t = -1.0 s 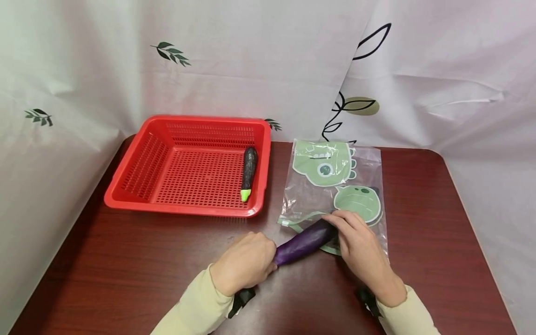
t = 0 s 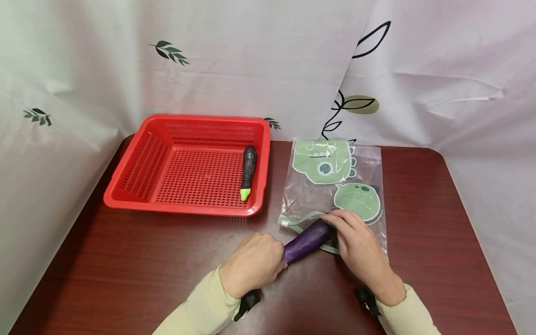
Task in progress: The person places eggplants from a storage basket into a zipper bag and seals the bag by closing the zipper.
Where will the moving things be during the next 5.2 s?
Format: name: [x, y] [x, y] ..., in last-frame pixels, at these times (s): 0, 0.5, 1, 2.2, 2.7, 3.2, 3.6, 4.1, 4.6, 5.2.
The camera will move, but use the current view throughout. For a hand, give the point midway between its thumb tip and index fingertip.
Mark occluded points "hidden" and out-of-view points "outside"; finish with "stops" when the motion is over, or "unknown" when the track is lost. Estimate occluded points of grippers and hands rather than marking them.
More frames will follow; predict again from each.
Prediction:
purple eggplant: [312, 238] [315, 236] [318, 233] [322, 230] [322, 230] [323, 229] [324, 228] [325, 227] [326, 225] [327, 220]
left hand: [276, 267] [280, 266] [288, 264] [295, 262] [297, 258] [297, 256] [296, 255] [298, 253] [302, 250] [306, 247]

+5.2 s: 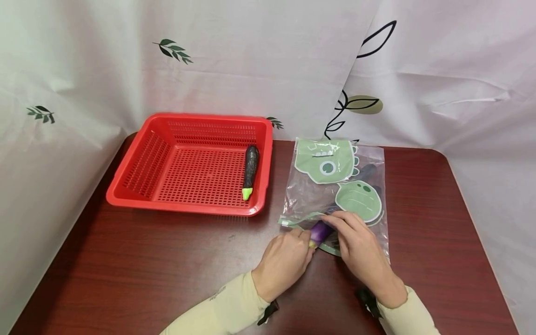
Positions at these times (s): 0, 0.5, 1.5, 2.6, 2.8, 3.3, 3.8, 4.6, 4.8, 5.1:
purple eggplant: [330, 221] [333, 216] [338, 207] [340, 201] stops
left hand: [309, 247] [310, 243] [314, 234] [311, 231] [305, 233] [309, 233] [313, 238] [301, 221] [293, 214] [277, 201]

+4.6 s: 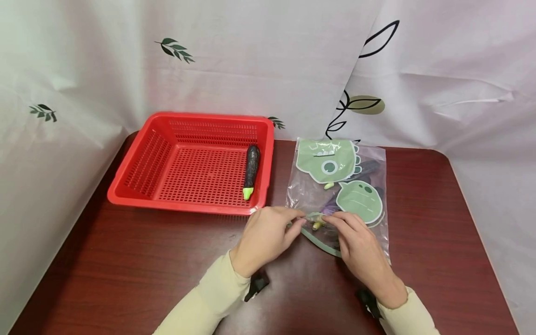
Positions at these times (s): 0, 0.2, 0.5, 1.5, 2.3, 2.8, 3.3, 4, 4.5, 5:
left hand: [302, 221] [294, 214] [278, 201] [245, 176] [239, 176] [237, 178] [239, 179] [239, 185] [238, 188] [234, 188]

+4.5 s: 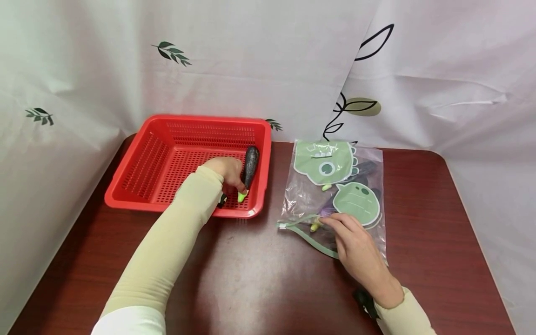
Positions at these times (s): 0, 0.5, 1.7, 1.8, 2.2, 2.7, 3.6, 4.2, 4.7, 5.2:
dark eggplant with bright green stem: [249, 171] [248, 169] [247, 161] [247, 161] [245, 159] [242, 155] [241, 142] [248, 153] [251, 164] [260, 173]
left hand: [236, 190] [232, 191] [230, 181] [228, 181] [225, 182] [224, 180] [221, 168] [224, 182] [229, 195] [241, 205]

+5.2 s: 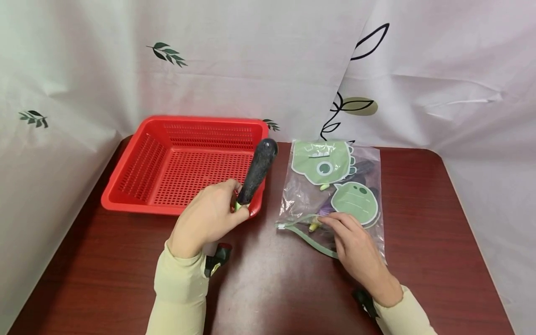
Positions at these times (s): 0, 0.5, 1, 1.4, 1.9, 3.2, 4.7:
dark eggplant with bright green stem: [257, 174] [263, 180] [268, 190] [279, 198] [287, 211] [294, 231] [306, 241]
left hand: [238, 206] [244, 213] [246, 222] [248, 225] [254, 229] [256, 242] [265, 255]

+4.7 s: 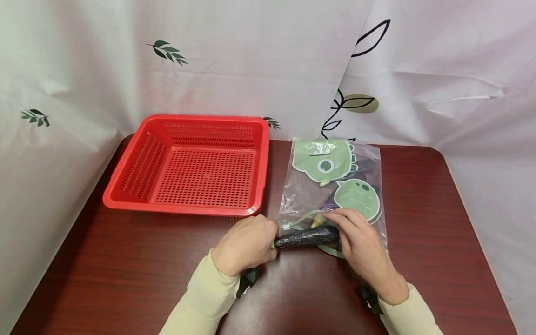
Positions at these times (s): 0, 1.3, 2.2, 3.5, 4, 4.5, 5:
dark eggplant with bright green stem: [307, 238] [317, 235] [320, 234] [326, 229] [328, 226] [330, 224] [333, 223]
left hand: [266, 253] [280, 258] [287, 254] [294, 248] [295, 247] [297, 247] [302, 246]

